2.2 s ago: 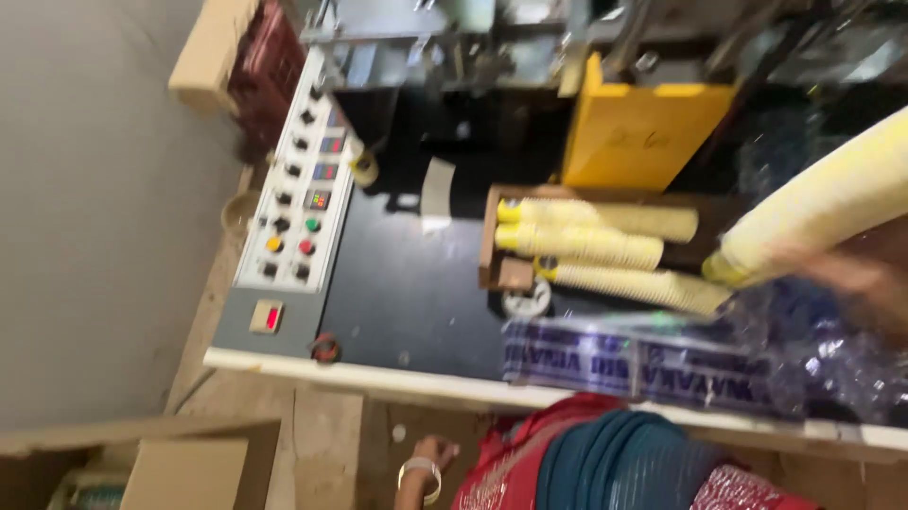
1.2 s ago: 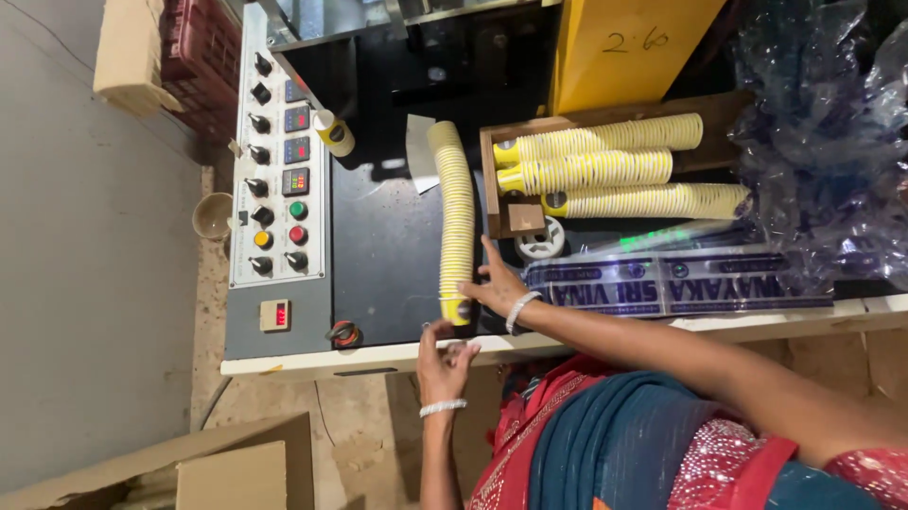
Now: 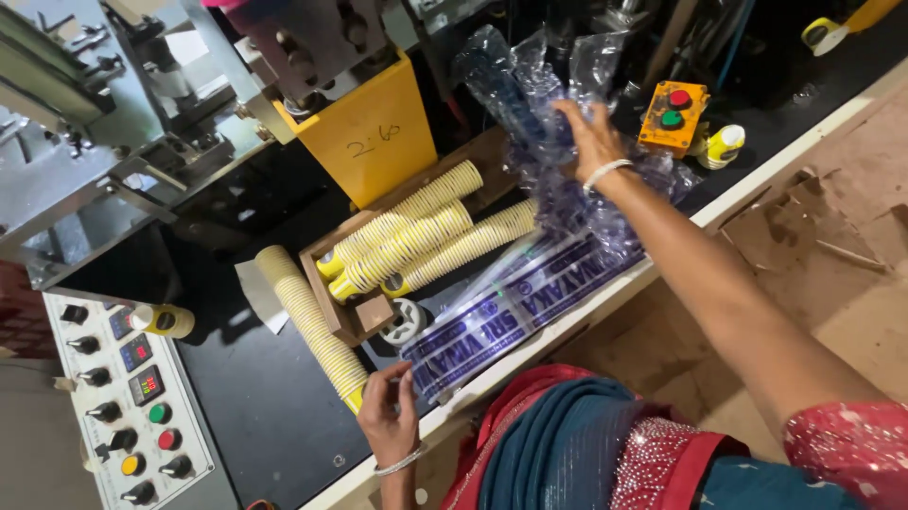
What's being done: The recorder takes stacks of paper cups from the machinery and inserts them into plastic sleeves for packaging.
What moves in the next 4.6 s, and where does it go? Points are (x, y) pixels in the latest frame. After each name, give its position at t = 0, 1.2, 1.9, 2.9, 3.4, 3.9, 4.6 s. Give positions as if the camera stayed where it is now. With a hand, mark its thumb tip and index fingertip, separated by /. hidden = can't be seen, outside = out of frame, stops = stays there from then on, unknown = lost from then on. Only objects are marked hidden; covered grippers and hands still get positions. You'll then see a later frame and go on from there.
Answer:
yellow paper cup stack: (402, 217) (402, 217) (402, 217) (402, 217) (402, 217) (371, 232) (390, 257)
yellow paper cup stack: (402, 251) (402, 251) (399, 263) (444, 261) (437, 258) (448, 276) (448, 276)
yellow paper cup stack: (463, 248) (463, 248) (475, 252) (461, 281) (461, 281) (461, 281) (461, 290)
bunch of crumpled purple-printed plastic sleeves: (575, 149) (195, 486) (173, 470) stops
blue-printed clear plastic sleeve: (499, 88) (65, 460) stops
left hand: (405, 375)/(404, 369) outside (357, 322)/(336, 286) (402, 339)/(375, 321) (406, 289)/(396, 270) (431, 221)/(453, 184) (462, 351)/(465, 337)
right hand: (570, 178)/(557, 108) outside/(138, 439) (530, 213)/(541, 189) (534, 231)/(547, 202) (487, 207)/(488, 181) (461, 193)/(462, 183) (518, 257)/(520, 254)

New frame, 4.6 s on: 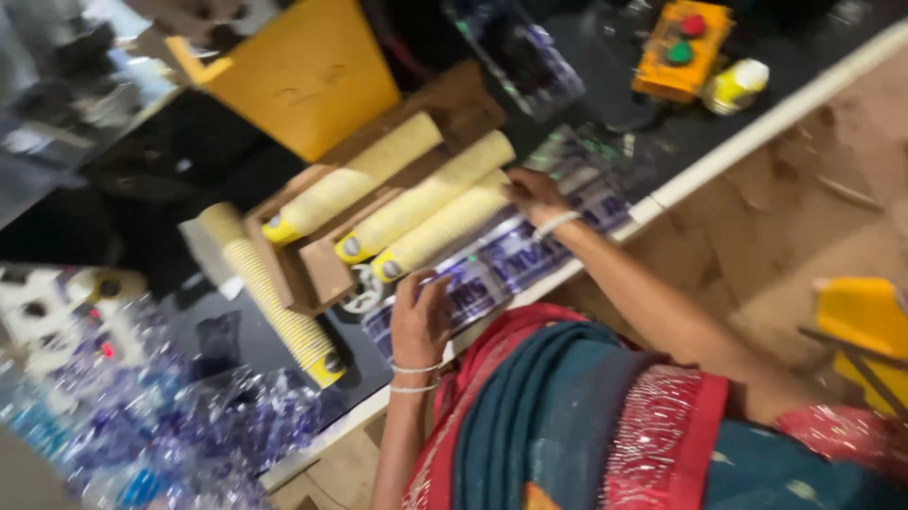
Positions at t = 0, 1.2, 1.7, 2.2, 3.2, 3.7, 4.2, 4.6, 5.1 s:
yellow paper cup stack: (352, 178) (352, 178) (352, 178) (352, 178) (352, 178) (352, 178) (352, 178) (352, 178) (338, 204)
yellow paper cup stack: (443, 229) (414, 278) stops
bunch of crumpled purple-printed plastic sleeves: (156, 425) (183, 449) (209, 430) (221, 422) (211, 411) (159, 449) stops
blue-printed clear plastic sleeve: (43, 432) (62, 457) (168, 354) (210, 336) (285, 286) (333, 255) (442, 167) (507, 202) (443, 257)
left hand: (446, 294)/(448, 279) outside (259, 422)/(182, 420) (265, 443)/(231, 425) (272, 418)/(176, 403) (139, 341)/(129, 331) (342, 381)/(288, 270) (327, 289)/(322, 291) (298, 258)/(307, 265)
right hand: (503, 192)/(505, 188) (415, 210)/(417, 207) (194, 369)/(154, 332) (302, 338)/(264, 358) unknown

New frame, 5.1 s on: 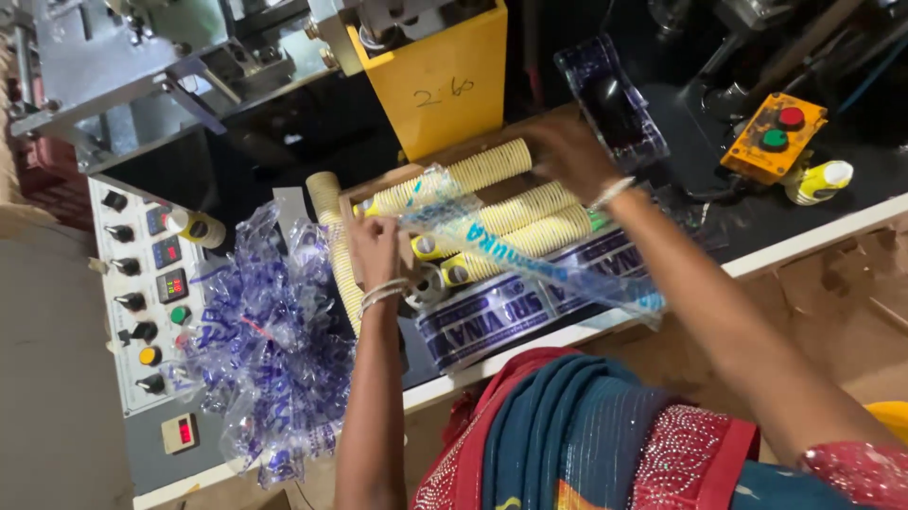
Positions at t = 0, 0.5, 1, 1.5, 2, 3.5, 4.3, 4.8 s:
yellow paper cup stack: (447, 177) (477, 157) (561, 264) (497, 297) (511, 324) (443, 289) (555, 355) (712, 352)
blue-printed clear plastic sleeve: (518, 255) (511, 238) (460, 238) (451, 168) (450, 172) (491, 260) (574, 268) (661, 287)
left hand: (394, 220)/(399, 229) (374, 193)/(380, 192) (387, 160)/(393, 157) (352, 228)/(354, 215) (376, 209)/(376, 202) (682, 276)/(671, 247) (479, 151)/(522, 205) (550, 262)/(540, 185)
right hand: (539, 175)/(532, 140) (554, 184)/(547, 129) (547, 197)/(500, 188) (489, 235)/(438, 245) (456, 258)/(437, 265) (578, 293)/(569, 245) (804, 105)/(829, 99) (740, 258)/(707, 239)

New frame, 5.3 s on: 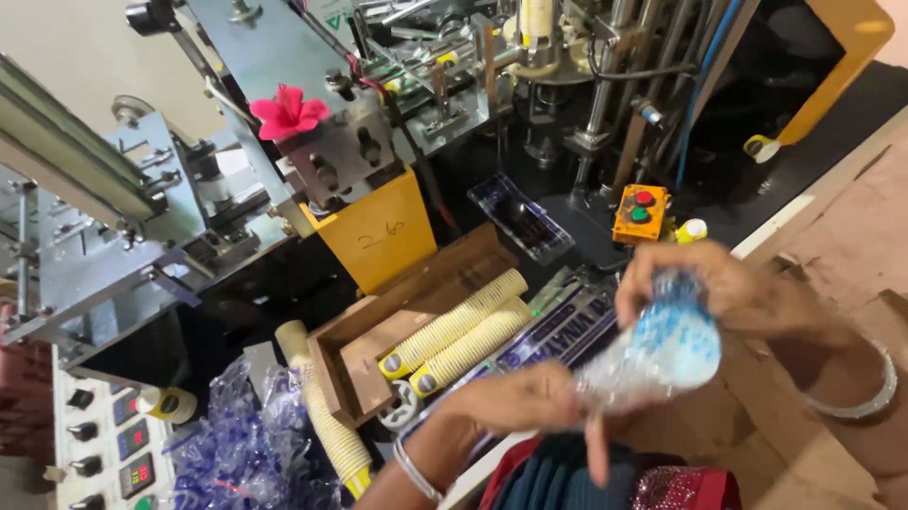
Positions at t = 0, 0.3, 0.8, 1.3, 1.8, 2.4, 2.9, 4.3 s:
yellow paper cup stack: (667, 354) (649, 281) (594, 208) (562, 219) (556, 339) (534, 351) (514, 299) (364, 501)
blue-printed clear plastic sleeve: (664, 343) (670, 291) (631, 211) (584, 197) (566, 328) (540, 340) (521, 285) (350, 498)
left hand: (582, 413)/(565, 446) (563, 330)/(578, 401) (621, 299)/(660, 293) (531, 150)/(559, 206) (584, 295)/(591, 293) (559, 331)/(557, 324) (521, 296)/(482, 297) outside/(394, 504)
right hand: (681, 304)/(652, 296) (709, 255)/(673, 229) (730, 223)/(714, 216) (643, 143)/(627, 135) (563, 265)/(543, 243) (569, 281)/(541, 269) (543, 323)/(540, 295) (318, 393)/(317, 401)

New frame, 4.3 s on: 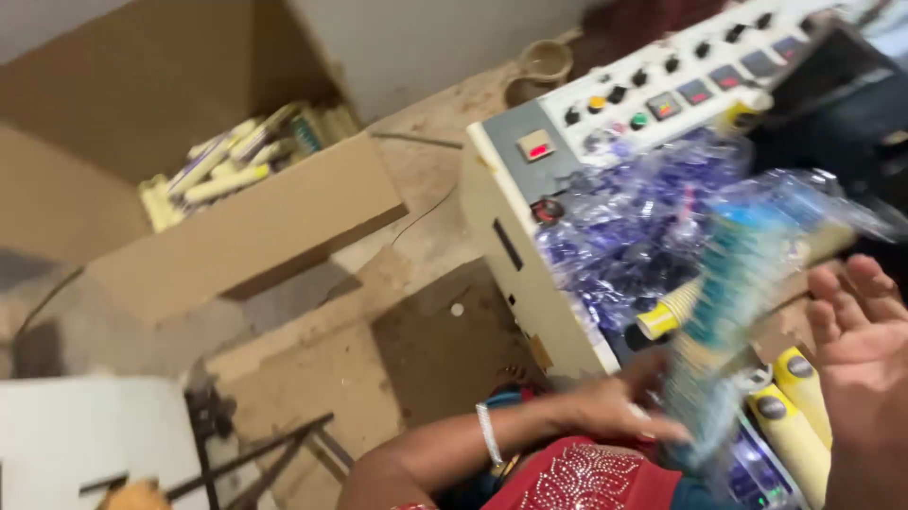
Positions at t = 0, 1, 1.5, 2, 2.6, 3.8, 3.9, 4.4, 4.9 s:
yellow paper cup stack: (809, 397) (861, 438) outside outside (895, 342) (887, 351) (851, 358) stops
yellow paper cup stack: (792, 439) (792, 439) (792, 439) (877, 464) outside outside outside (888, 452) (882, 424)
bunch of crumpled purple-printed plastic sleeves: (645, 227) (645, 227) (645, 227) (645, 227) (645, 227) (645, 227) (645, 227) (645, 227) (636, 202)
left hand: (686, 441)/(694, 356) (786, 360)/(857, 349) (891, 305)/outside (821, 389)/outside (902, 409)/outside outside (888, 424)/outside (784, 369)/(867, 358) (744, 248)/(792, 225)
right hand: outside/(891, 300) outside outside outside outside outside outside outside outside

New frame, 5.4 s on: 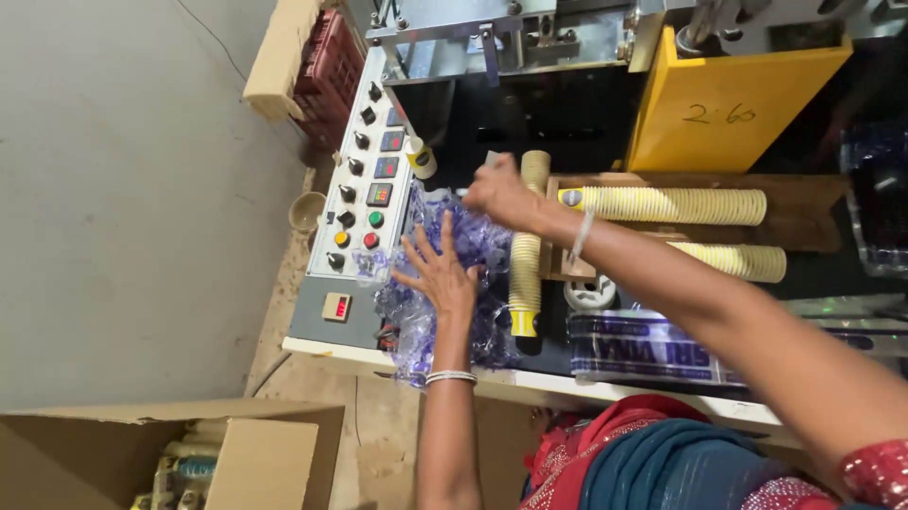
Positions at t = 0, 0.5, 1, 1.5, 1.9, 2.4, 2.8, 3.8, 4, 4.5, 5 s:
yellow paper cup stack: (663, 204) (663, 204) (663, 204) (663, 204) (663, 204) (634, 198) (671, 194) (726, 340) (736, 370) (736, 334) (767, 299)
purple-printed clear plastic sleeve: (461, 205) (747, 127) (759, 195) (879, 258) (707, 278) (690, 269) (699, 248) (815, 221) (861, 193) (759, 316) (854, 314)
left hand: (481, 268)/(444, 211) (467, 261)/(436, 203) (780, 280)/(841, 222) (674, 251)/(652, 168) (606, 226)/(612, 224) (561, 216)/(563, 204) (586, 194)/(584, 192) (739, 161)/(751, 161) (771, 243)/(810, 229) (802, 436)/(810, 433) (841, 224)/(834, 209)
right hand: (482, 211)/(467, 198) (793, 175)/(816, 161) outside/(785, 238) (762, 248)/(760, 236) (811, 305)/(837, 288) (753, 223)/(766, 187) (763, 231)/(784, 181) (772, 270)/(728, 242) (768, 284)/(742, 259) (745, 456)/(726, 430) outside

